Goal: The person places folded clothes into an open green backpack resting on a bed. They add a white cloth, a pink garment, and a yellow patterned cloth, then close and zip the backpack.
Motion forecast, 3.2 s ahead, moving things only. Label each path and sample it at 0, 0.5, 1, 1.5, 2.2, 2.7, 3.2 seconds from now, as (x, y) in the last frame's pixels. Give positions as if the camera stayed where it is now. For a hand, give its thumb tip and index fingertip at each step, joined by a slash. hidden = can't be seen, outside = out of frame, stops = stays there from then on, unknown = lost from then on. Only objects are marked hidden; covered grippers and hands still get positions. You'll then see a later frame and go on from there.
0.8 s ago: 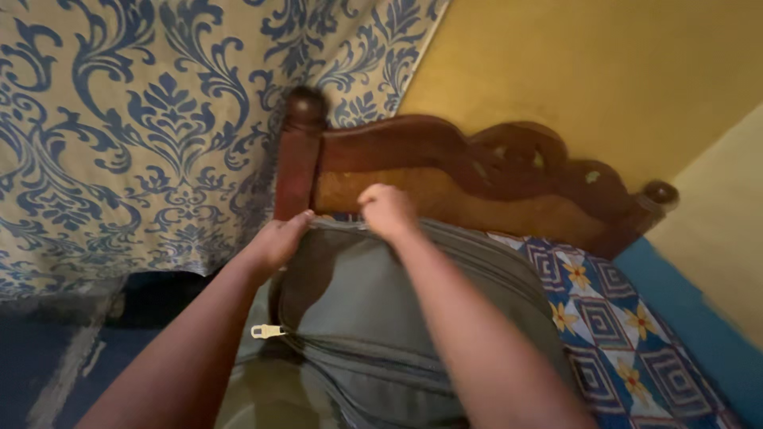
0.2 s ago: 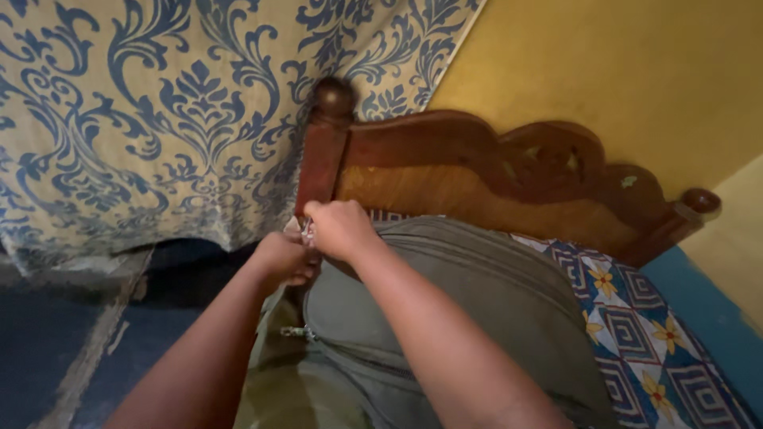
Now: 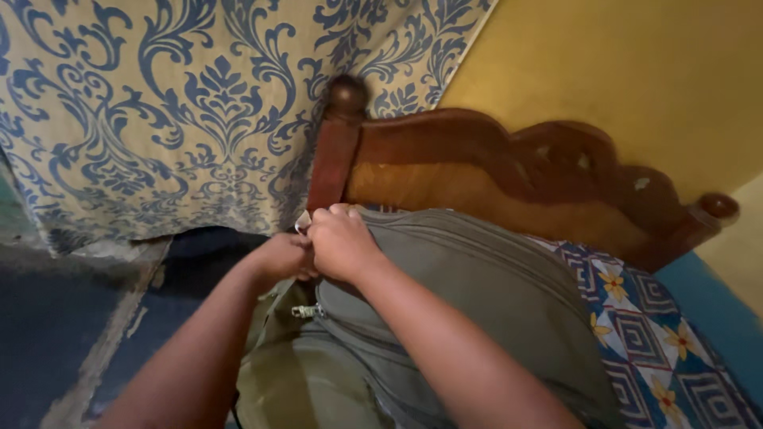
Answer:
olive green backpack: (423, 340) (434, 345) (426, 350) (429, 362) (399, 393) stops
left hand: (313, 261)/(317, 263) (296, 259)/(300, 261) (279, 275)/(277, 277) (282, 201)/(286, 210) (229, 182)/(307, 184) (270, 254)/(350, 244) (304, 229)/(377, 228)
right hand: (314, 248)/(316, 240) (317, 292)/(309, 276) (308, 299)/(309, 287) (296, 187)/(299, 185) (572, 279)/(482, 254) outside/(578, 338) (742, 416)/(571, 335)

